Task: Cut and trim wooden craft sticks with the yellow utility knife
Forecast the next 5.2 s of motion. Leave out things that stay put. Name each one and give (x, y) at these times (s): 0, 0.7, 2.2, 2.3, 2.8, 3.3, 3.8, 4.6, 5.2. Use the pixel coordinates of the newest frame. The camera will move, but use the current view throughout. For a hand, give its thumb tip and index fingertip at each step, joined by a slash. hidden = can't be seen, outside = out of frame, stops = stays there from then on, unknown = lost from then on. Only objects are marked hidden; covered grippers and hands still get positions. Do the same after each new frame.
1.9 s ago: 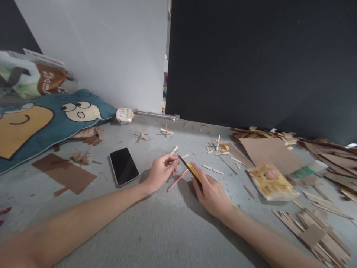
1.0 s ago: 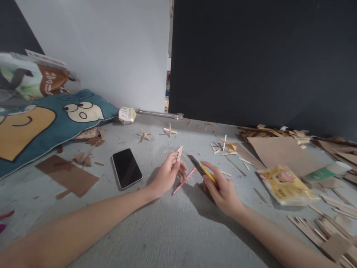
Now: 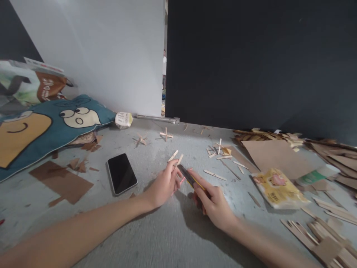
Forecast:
yellow utility knife: (196, 185) (193, 189) (188, 202) (188, 202) (190, 203) (192, 200) stops
left hand: (179, 168)/(181, 165) (179, 166)/(180, 169) (179, 167)/(180, 168) (178, 167)/(180, 169) (179, 167)/(179, 168) (178, 167)/(178, 167) (176, 166)/(177, 165) (176, 166)/(179, 166) (175, 164)/(175, 172)
right hand: (195, 184)/(187, 171) (193, 191)/(185, 174) (188, 191)/(185, 178) (188, 191)/(185, 178) (188, 190)/(184, 176) (190, 188)/(182, 176) (191, 184)/(183, 175) (192, 186)/(186, 175) (195, 190)/(189, 178)

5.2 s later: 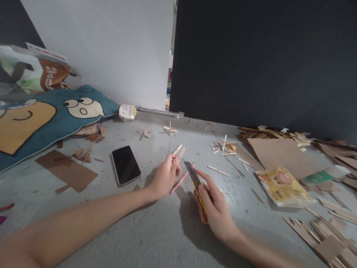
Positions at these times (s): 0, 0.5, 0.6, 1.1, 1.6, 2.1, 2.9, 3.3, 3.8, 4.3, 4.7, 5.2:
yellow utility knife: (197, 191) (196, 191) (196, 191) (196, 191) (194, 193) (196, 192) (200, 170) (200, 170) (201, 169) stops
wooden craft stick: (181, 154) (185, 157) (185, 157) (185, 157) (184, 157) (182, 159) (185, 157) (186, 157) (186, 159) (188, 160) stops
left hand: (179, 158)/(179, 166) (180, 162)/(181, 167) (180, 162)/(180, 167) (181, 161)/(180, 167) (182, 158)/(180, 167) (183, 158)/(181, 169) (183, 162)/(188, 163) (186, 164)/(189, 163) (188, 166)/(193, 165) (190, 169)/(195, 166) (191, 166)/(187, 174) (191, 166)/(186, 175)
right hand: (199, 184)/(193, 172) (198, 185)/(192, 172) (198, 184)/(192, 172) (197, 184)/(191, 172) (196, 184)/(191, 173) (198, 184)/(191, 171) (205, 175)/(193, 163) (205, 174)/(194, 164) (206, 173)/(193, 164) (205, 172)/(194, 164) stops

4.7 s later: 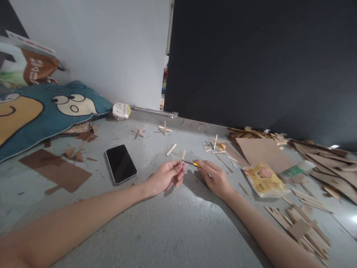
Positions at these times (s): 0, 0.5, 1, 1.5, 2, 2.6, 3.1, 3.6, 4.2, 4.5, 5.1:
left hand: (186, 164)/(182, 172) (186, 164)/(181, 173) (185, 164)/(182, 173) (186, 164)/(182, 173) (181, 160)/(179, 170) (182, 162)/(181, 165) (185, 164)/(182, 169) (184, 163)/(184, 160) (184, 163)/(182, 171) (185, 163)/(184, 172) (184, 165)/(186, 170)
right hand: (200, 169)/(192, 164) (201, 169)/(190, 163) (201, 169)/(190, 163) (201, 169)/(190, 162) (203, 167)/(196, 158) (204, 169)/(194, 161) (204, 170)/(193, 163) (205, 166)/(197, 159) (201, 171)/(192, 163) stops

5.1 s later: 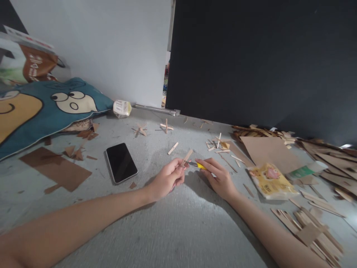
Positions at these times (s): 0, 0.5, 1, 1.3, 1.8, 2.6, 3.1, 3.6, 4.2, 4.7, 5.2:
yellow utility knife: (202, 167) (208, 164) (212, 167) (212, 166) (210, 167) (207, 161) (202, 172) stops
wooden craft stick: (187, 157) (193, 164) (193, 167) (192, 167) (190, 168) (187, 154) (176, 151) (183, 156) (186, 159) (191, 164) (189, 161)
notched wooden craft stick: hidden (226, 166) hidden hidden hidden hidden hidden (202, 175) (191, 171) stops
left hand: (186, 165)/(188, 170) (191, 169)/(187, 176) (193, 170)/(188, 177) (191, 171)/(193, 172) (191, 169)/(189, 174) (185, 162)/(186, 164) (180, 157)/(176, 160) (185, 163)/(184, 159) (189, 169)/(189, 162) (188, 170)/(192, 167) (188, 171)/(192, 167)
right hand: (203, 169)/(193, 161) (191, 168)/(197, 164) (197, 160)/(203, 173) (198, 160)/(204, 173) (195, 162)/(198, 172) (202, 163)/(201, 158) (209, 163)/(211, 162) (198, 163)/(197, 166) (188, 167)/(188, 179) (190, 171)/(195, 183) (188, 170)/(194, 184)

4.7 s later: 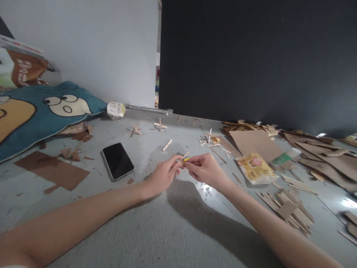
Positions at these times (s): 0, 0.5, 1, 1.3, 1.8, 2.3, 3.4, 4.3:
yellow utility knife: (186, 160) (186, 160) (186, 160) (186, 160) (189, 161) (193, 164) (200, 167) (193, 166)
wooden craft stick: (184, 158) (182, 156) (184, 156) (174, 150) (174, 148) (175, 149) (176, 150) (184, 156)
notched wooden craft stick: (183, 164) (181, 163) (183, 161) (195, 158) (215, 153) stops
left hand: (181, 164)/(185, 161) (181, 165)/(185, 161) (182, 162)/(185, 163) (177, 153)/(174, 157) (177, 154)/(172, 159) (177, 155)/(174, 160) (178, 155)/(176, 155) (185, 166)/(181, 165)
right hand: (183, 163)/(188, 174) (180, 163)/(186, 175) (183, 162)/(189, 174) (197, 158)/(197, 165) (189, 166)/(187, 161) (189, 162)/(182, 153) (189, 163)/(183, 156) (185, 164)/(183, 163)

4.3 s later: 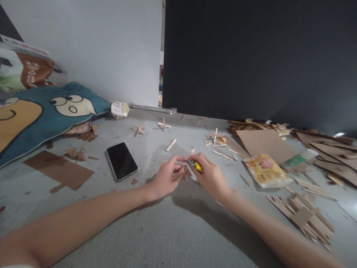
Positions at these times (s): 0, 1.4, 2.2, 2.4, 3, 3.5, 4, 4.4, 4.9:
yellow utility knife: (199, 167) (203, 163) (203, 158) (206, 157) (198, 167) (196, 166) (197, 164) (193, 164) (192, 165)
wooden craft stick: (189, 157) (182, 149) (181, 148) (181, 149) (186, 155) (182, 154) (182, 157) (181, 160) (181, 162)
left hand: (189, 167)/(186, 166) (184, 157)/(179, 158) (183, 156)/(179, 157) (183, 156)/(180, 157) (184, 158)/(184, 164) (184, 159)/(182, 165) (189, 167)/(187, 155) (190, 170)/(187, 153) (191, 171)/(184, 160)
right hand: (190, 165)/(188, 164) (197, 156)/(195, 148) (201, 157)/(204, 142) (203, 158)/(200, 149) (196, 168)/(188, 157) (195, 167)/(187, 159) (197, 165)/(187, 160) stops

